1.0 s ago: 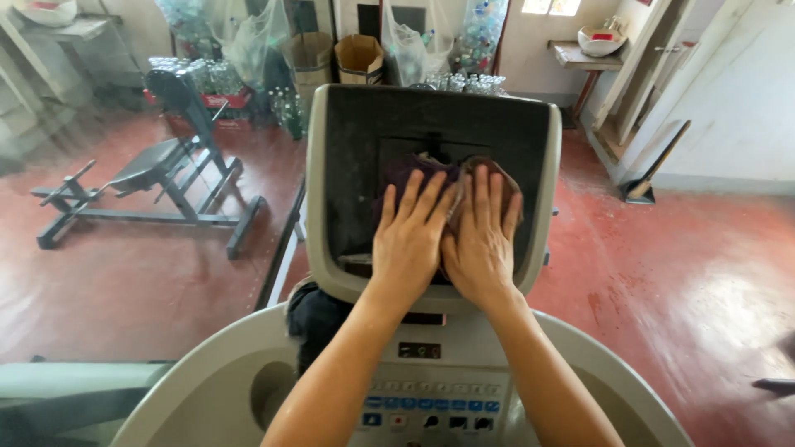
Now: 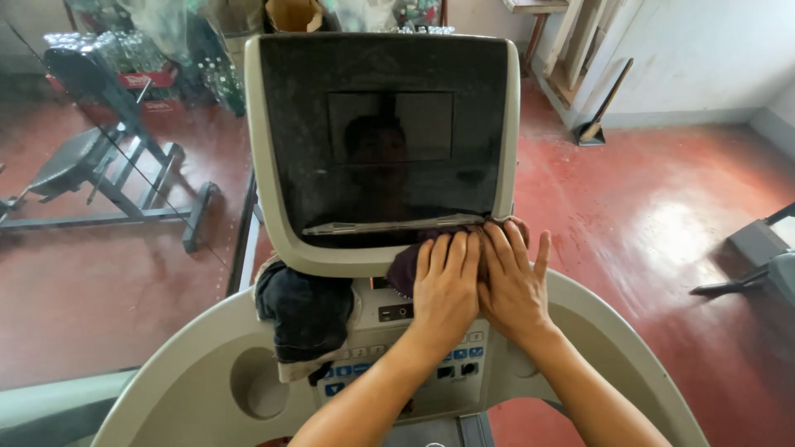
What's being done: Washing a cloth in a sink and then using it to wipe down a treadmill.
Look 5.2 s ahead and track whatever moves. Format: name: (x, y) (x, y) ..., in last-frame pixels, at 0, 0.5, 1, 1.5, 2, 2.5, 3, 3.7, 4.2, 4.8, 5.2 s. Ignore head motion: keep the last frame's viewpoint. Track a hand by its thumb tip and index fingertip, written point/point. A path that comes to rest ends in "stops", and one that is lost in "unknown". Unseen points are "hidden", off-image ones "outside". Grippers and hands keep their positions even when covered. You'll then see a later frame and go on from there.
dark purple cloth: (429, 261) (322, 268) (336, 234) (337, 218) (299, 226) (463, 222) (480, 142) (240, 154) (123, 440) (175, 389) outside
brown cloth: (507, 242) (397, 261) (454, 217) (410, 228) (375, 229) (511, 234) (526, 152) (264, 80) (224, 329) (223, 333) (192, 362)
left hand: (472, 262)/(480, 229) (341, 268)/(348, 249) (387, 217)/(371, 223) (314, 200)/(318, 181) (271, 215)/(279, 201) (520, 226)/(499, 199) (532, 153)/(525, 103) (212, 139)/(213, 128) (153, 390)/(133, 366) (144, 352)/(163, 365) (94, 426)/(99, 426)
right hand: (477, 282)/(482, 231) (362, 299)/(360, 248) (414, 236)/(420, 218) (378, 245)/(382, 228) (331, 247)/(335, 223) (480, 256)/(487, 232) (488, 171)/(498, 130) (231, 135)/(232, 99) (200, 384)/(181, 329) (141, 350)/(179, 342) (114, 403)/(144, 378)

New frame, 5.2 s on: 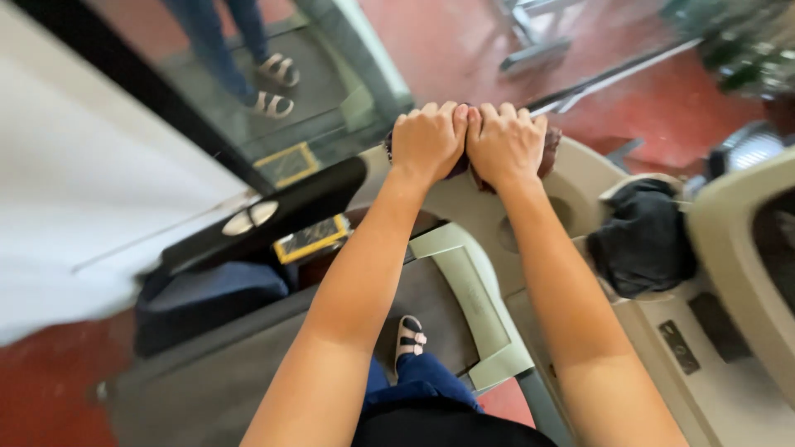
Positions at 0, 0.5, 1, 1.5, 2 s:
dark purple cloth: (432, 144) (263, 229) (165, 270) (325, 198) (415, 155)
brown cloth: (517, 151) (330, 186) (249, 229) (435, 157) (501, 148)
left hand: (462, 114)/(451, 114) (257, 192)/(262, 209) (218, 269)/(185, 239) (387, 209)/(384, 140) (473, 153)/(464, 112)
right hand: (472, 114)/(486, 121) (270, 184)/(298, 194) (222, 265)/(218, 226) (400, 205)/(398, 136) (455, 149)/(479, 116)

